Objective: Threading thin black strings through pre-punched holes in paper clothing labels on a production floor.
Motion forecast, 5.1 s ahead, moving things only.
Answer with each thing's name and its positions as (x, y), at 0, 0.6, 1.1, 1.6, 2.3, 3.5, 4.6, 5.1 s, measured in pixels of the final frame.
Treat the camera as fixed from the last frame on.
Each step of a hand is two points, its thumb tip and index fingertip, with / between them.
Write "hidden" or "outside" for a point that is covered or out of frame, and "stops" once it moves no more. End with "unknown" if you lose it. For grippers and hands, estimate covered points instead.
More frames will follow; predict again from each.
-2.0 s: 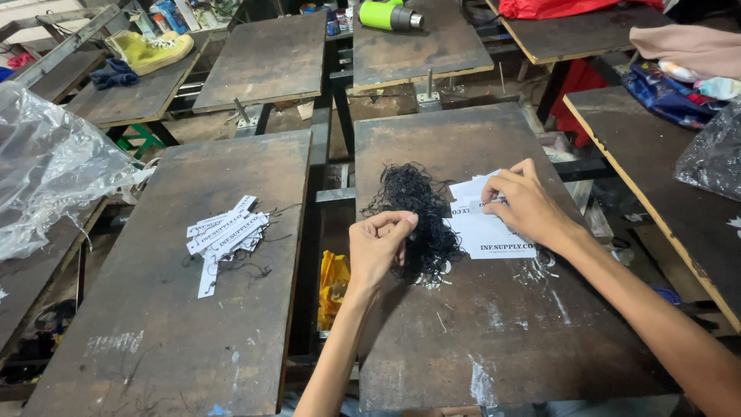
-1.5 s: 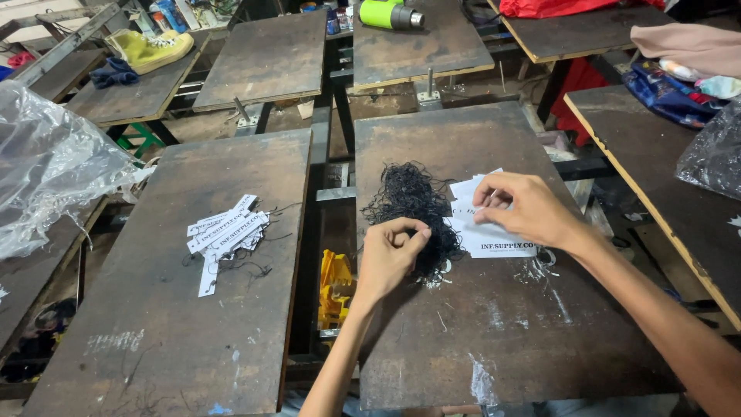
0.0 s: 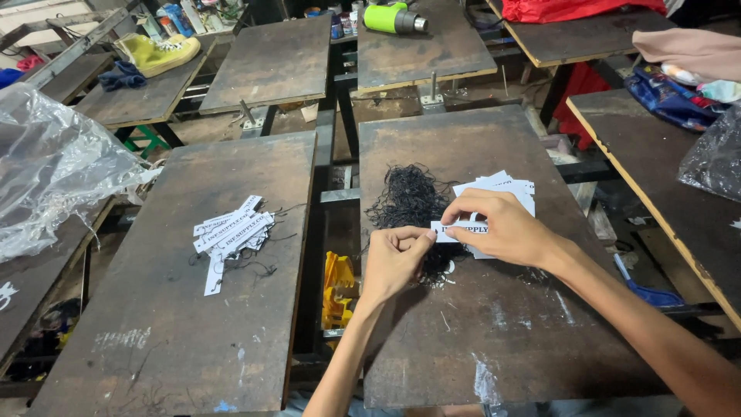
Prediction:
white printed paper label: (465, 232) (464, 232) (463, 236) (460, 237) (458, 230) (439, 223) (448, 216) (431, 208)
thin black string: (437, 233) (437, 232) (447, 213) (459, 199) (459, 199) (408, 214) (414, 212) (394, 211)
left hand: (429, 238)/(437, 237) (430, 238)/(439, 241) (426, 238)/(432, 243) (422, 240)/(429, 245) (416, 232)/(425, 236) (398, 221)/(405, 226) (408, 222)/(419, 226) (393, 214)/(403, 219)
right hand: (453, 230)/(444, 223) (441, 235)/(443, 237) (466, 193)/(467, 193) (497, 165)/(500, 165) (496, 177)/(498, 178) (487, 183)/(490, 186) (447, 244)/(440, 235) (441, 236)/(441, 224)

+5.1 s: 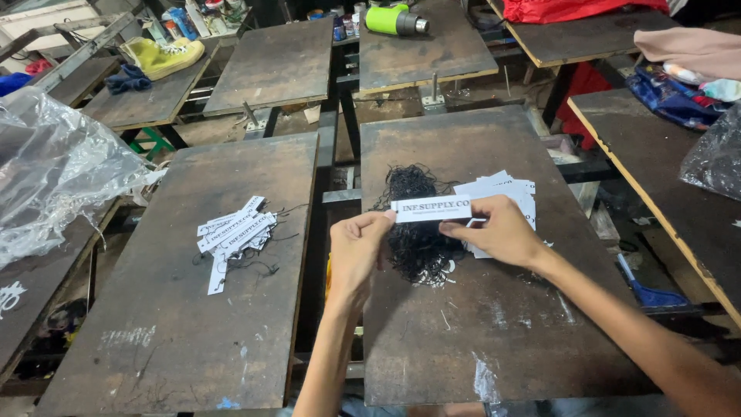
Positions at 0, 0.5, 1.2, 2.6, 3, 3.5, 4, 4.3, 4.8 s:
white printed paper label: (431, 208) (408, 204) (447, 224) (448, 226) (448, 232) (461, 215) (459, 198) (458, 197) (462, 192)
thin black string: (395, 211) (375, 211) (410, 224) (408, 220) (405, 215) (383, 202) (398, 198) (402, 198) (409, 198)
left hand: (393, 214)/(403, 219) (372, 214)/(382, 220) (406, 229)/(417, 229) (405, 219)/(420, 224) (391, 207)/(396, 210) (337, 200)/(345, 200) (364, 206)/(377, 209) (373, 210)/(382, 216) (385, 213)/(393, 220)
right hand: (441, 236)/(441, 225) (470, 224)/(464, 222) (426, 212)/(408, 206) (434, 220)/(427, 209) (435, 225)/(424, 217) (450, 204)/(437, 193) (449, 190)/(430, 180) (448, 189)/(429, 180) (454, 185)/(438, 176)

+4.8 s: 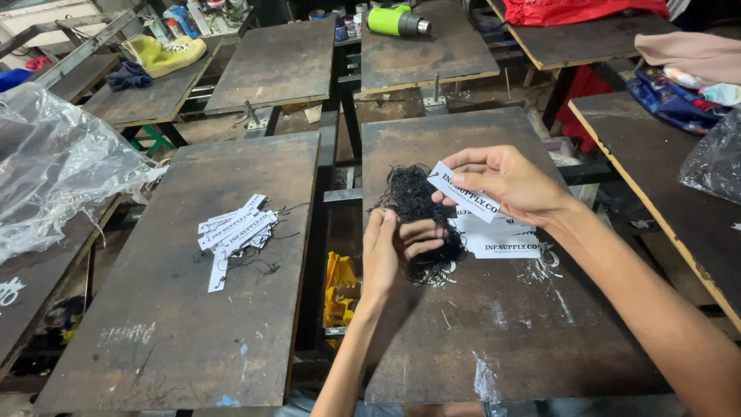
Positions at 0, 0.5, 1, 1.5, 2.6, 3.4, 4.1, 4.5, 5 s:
white printed paper label: (463, 191) (454, 201) (462, 189) (450, 204) (449, 207) (230, 188) (236, 218) stops
thin black string: (410, 197) (411, 201) (434, 203) (412, 199) (401, 206) (206, 195) hidden hidden hidden
thin black string: hidden hidden hidden hidden hidden hidden (420, 259) (423, 249) (444, 233)
left hand: (387, 212)/(394, 218) (394, 207)/(402, 217) (437, 237)/(425, 223) (401, 206)/(407, 199) (395, 207)/(401, 200) (206, 194)/(206, 191) (259, 206)/(257, 201) (393, 239)/(396, 236) (449, 234)/(452, 256)
right hand: (456, 184)/(439, 175) (443, 191)/(430, 181) (452, 182)/(436, 172) (436, 196)/(423, 185) (432, 199)/(419, 187) (463, 197)/(456, 186) (423, 266)/(422, 261) (430, 258)/(430, 257) (445, 228)/(451, 236)

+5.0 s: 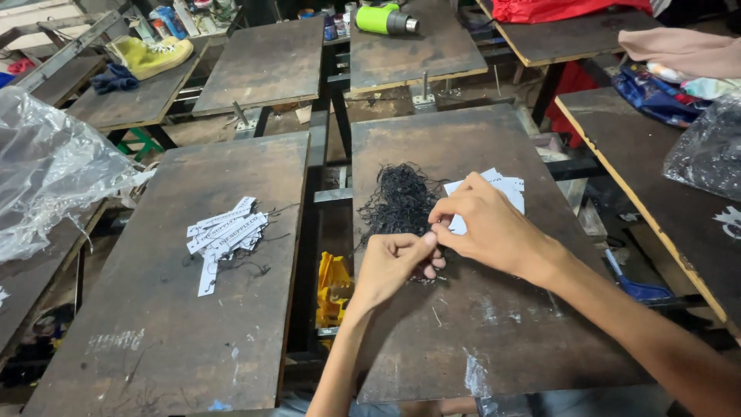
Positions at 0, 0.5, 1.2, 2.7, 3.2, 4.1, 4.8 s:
white printed paper label: (480, 230) (480, 230) (482, 230) (450, 232) (448, 233) (445, 224) (438, 223)
thin black string: (433, 231) (439, 217) (392, 247) (413, 237) (416, 235) (413, 227) (414, 210)
left hand: (438, 232)/(441, 253) (404, 261)/(403, 248) (394, 259)/(402, 238) (415, 243)/(426, 228) (412, 247)/(424, 232) (411, 238)/(423, 227) (405, 228)/(411, 235)
right hand: (434, 226)/(440, 233) (475, 186)/(476, 187) (490, 247)/(487, 238) (427, 228)/(424, 226) (425, 231)/(417, 232) (422, 223)/(409, 214) (428, 196)/(430, 197)

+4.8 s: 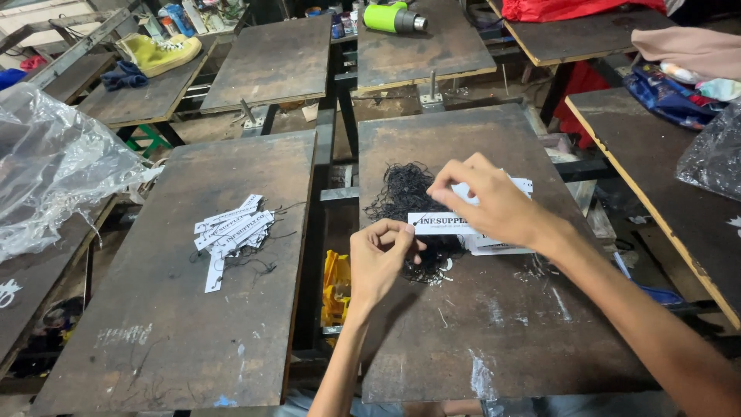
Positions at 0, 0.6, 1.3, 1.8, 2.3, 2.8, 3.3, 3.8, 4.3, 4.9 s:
white printed paper label: (446, 224) (433, 223) (403, 204) (259, 178) (220, 216) (227, 220) stops
thin black string: (421, 210) (440, 186) (376, 206) (230, 200) hidden hidden hidden hidden hidden hidden
thin black string: hidden hidden hidden hidden hidden hidden hidden (438, 246) (434, 226) (446, 221)
left hand: (412, 227)/(418, 235) (399, 229)/(407, 234) (369, 218)/(376, 221) (234, 202)/(239, 201) (200, 237)/(207, 234) (183, 232)/(189, 243) (265, 210)/(277, 228) (386, 233)/(391, 246) (427, 224)/(440, 242) (435, 224)/(440, 218)
right hand: (436, 196)/(437, 197) (484, 136)/(485, 140) (460, 209)/(455, 209) (458, 223)/(451, 222) (455, 225)/(451, 224) (450, 242)/(447, 245) (434, 273)/(440, 275) (439, 244)/(442, 251) (439, 232)/(444, 238) (457, 223)/(455, 225)

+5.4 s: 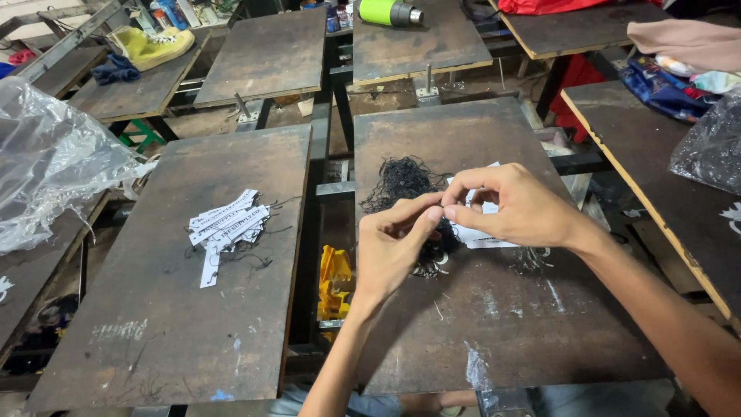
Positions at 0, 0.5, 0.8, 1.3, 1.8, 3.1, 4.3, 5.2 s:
white printed paper label: hidden hidden hidden hidden (481, 216) (461, 223) (455, 221) (440, 216)
thin black string: (442, 210) (445, 222) (443, 227) (443, 227) (426, 226) (425, 228) (426, 221) (442, 180)
left hand: (439, 211)/(442, 191) (456, 231)/(443, 199) (437, 222)/(429, 214) (444, 238)/(443, 216) (428, 231)/(430, 225) (424, 228)/(431, 216) (428, 223)/(428, 217) (404, 222)/(408, 219)
right hand: (450, 213)/(448, 216) (452, 224)/(452, 231) (456, 231)/(458, 239) (451, 221)/(455, 233) (481, 235)/(482, 227) (435, 216)/(436, 214) (430, 219)/(431, 220) (484, 149)/(485, 146)

